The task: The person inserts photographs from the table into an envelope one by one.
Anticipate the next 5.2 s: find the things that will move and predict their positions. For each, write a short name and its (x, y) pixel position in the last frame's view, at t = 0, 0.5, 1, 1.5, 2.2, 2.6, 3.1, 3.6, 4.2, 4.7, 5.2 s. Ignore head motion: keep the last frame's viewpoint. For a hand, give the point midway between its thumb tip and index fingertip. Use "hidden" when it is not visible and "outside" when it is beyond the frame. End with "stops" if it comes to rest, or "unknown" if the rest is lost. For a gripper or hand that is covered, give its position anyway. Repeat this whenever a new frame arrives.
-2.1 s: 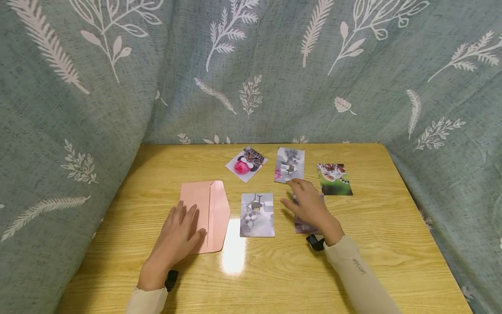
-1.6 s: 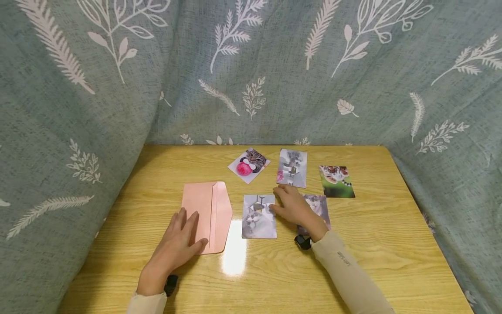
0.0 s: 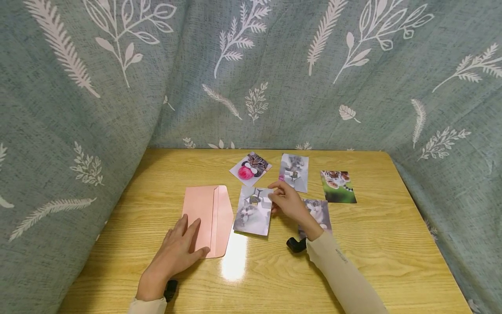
photo of pale gray cat with glasses: (254, 210) (236, 211) (228, 216) (222, 216) (218, 216) stops
right hand: (262, 191) (244, 191) (233, 195) (225, 194) (216, 193) (215, 191) (219, 199) (216, 201) (211, 200) (214, 200) (241, 177)

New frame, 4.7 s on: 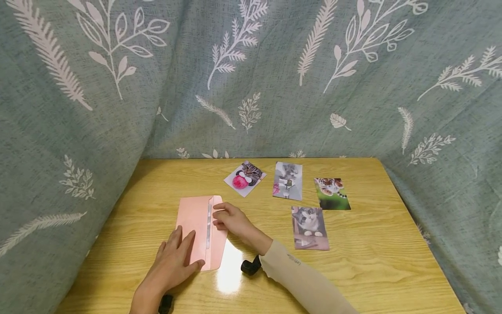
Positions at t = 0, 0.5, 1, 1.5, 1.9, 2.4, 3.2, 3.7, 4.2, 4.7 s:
photo of tabby cat with pink ball: (245, 178) (245, 178) (245, 178) (244, 178) (245, 177) (250, 176) (252, 189) (239, 204) (229, 213) (223, 221)
right hand: (209, 210) (235, 187) (254, 174) (253, 178) (258, 174) (261, 171) (263, 176) (248, 187) (237, 195) (229, 201)

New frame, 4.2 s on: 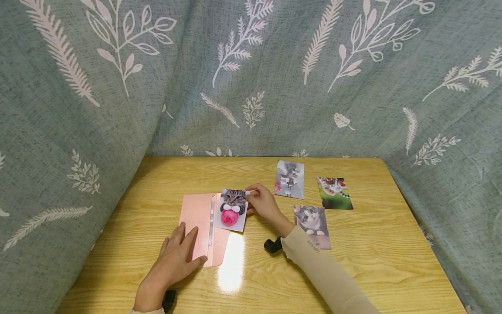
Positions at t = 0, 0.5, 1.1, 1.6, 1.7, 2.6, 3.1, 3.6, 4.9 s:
photo of tabby cat with pink ball: (232, 210) (226, 218) (221, 221) (219, 222) (219, 222) (216, 224) stops
right hand: (239, 192) (232, 199) (224, 201) (221, 201) (220, 202) (214, 205) (213, 206) (216, 211) (210, 214)

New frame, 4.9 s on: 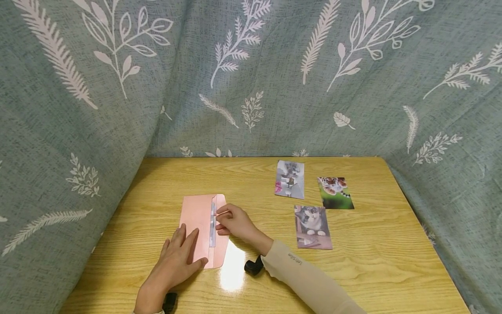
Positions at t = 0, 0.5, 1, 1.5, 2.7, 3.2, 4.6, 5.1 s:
right hand: (210, 216) (207, 216) (208, 216) (233, 207) (310, 203) (313, 209) (318, 206) (314, 201)

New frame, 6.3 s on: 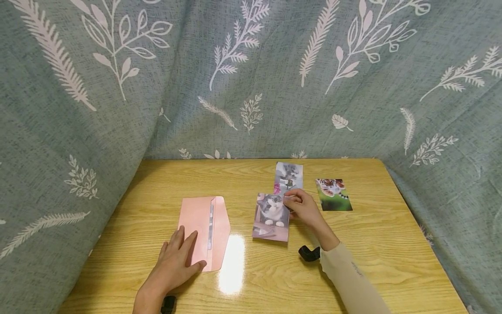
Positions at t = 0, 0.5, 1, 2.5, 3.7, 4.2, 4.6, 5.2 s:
mauve photo of gray and white cat: (271, 217) (257, 217) (242, 219) (224, 228) (217, 232) stops
right hand: (277, 197) (263, 197) (248, 198) (227, 205) (214, 210) (213, 211) (220, 214) (220, 223)

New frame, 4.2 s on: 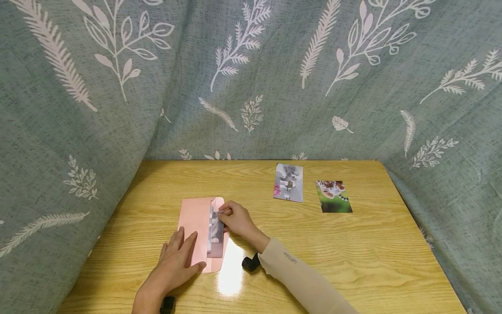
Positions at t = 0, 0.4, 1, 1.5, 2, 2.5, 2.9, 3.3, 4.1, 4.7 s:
right hand: (212, 212) (220, 215) (220, 225) (217, 225) (214, 224) (212, 223) (210, 223) (209, 223) (215, 219) (256, 193)

